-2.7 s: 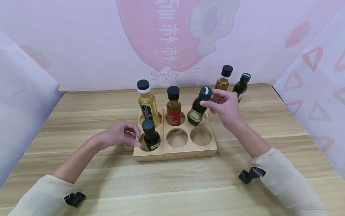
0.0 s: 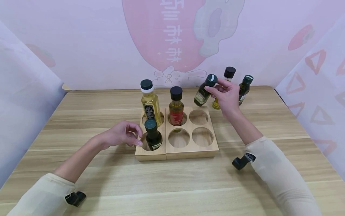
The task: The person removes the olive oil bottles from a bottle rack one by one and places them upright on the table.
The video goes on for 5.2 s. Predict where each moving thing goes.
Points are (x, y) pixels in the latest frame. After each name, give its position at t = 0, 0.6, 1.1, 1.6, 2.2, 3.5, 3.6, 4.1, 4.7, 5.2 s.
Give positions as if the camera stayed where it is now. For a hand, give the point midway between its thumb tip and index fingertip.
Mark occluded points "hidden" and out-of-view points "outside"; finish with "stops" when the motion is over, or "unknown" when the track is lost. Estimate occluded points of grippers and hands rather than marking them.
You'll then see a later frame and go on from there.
right hand: (201, 84) (197, 88) (197, 88) (196, 87) (196, 86) (197, 88) (197, 89) (201, 92) (199, 97) (193, 100)

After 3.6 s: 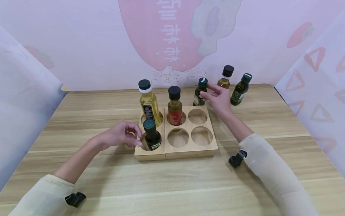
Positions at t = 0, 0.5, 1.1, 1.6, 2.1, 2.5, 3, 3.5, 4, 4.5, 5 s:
right hand: (196, 88) (200, 91) (198, 97) (192, 100) (181, 102) (173, 102) (169, 102) stops

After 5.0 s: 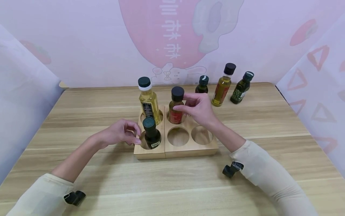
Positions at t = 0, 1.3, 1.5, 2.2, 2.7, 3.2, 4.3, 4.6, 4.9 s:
red-label olive oil bottle: (176, 107) (179, 103) (180, 100) (181, 96) (183, 93) (182, 91) (185, 93) stops
right hand: (169, 102) (176, 96) (176, 94) (178, 90) (179, 89) (177, 87) stops

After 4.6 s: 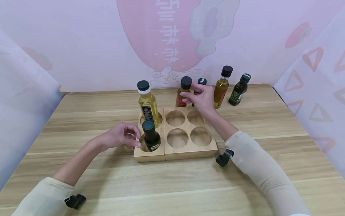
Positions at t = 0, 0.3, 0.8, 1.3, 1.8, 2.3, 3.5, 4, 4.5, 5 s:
right hand: (176, 89) (176, 88) (175, 86) (174, 85) (173, 84) (172, 86) (181, 95) (193, 109) (197, 113) (196, 115)

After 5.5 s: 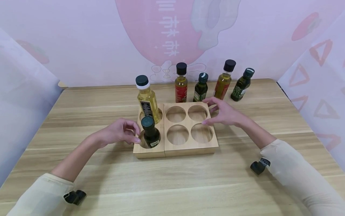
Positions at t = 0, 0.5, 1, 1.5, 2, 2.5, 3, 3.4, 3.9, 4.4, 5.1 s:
left hand: (133, 139) (134, 138) (133, 135) (130, 126) (123, 100) (130, 83) (139, 82) (139, 82) (139, 82) (139, 80) (136, 74)

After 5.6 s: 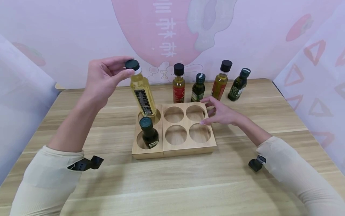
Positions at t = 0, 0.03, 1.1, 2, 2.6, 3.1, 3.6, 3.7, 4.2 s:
tall yellow olive oil bottle with black label: (141, 89) (141, 89) (140, 78) (145, 84) stops
left hand: (130, 67) (129, 67) (129, 59) (135, 68) (136, 68) (138, 67) (138, 66) (138, 66) (128, 71)

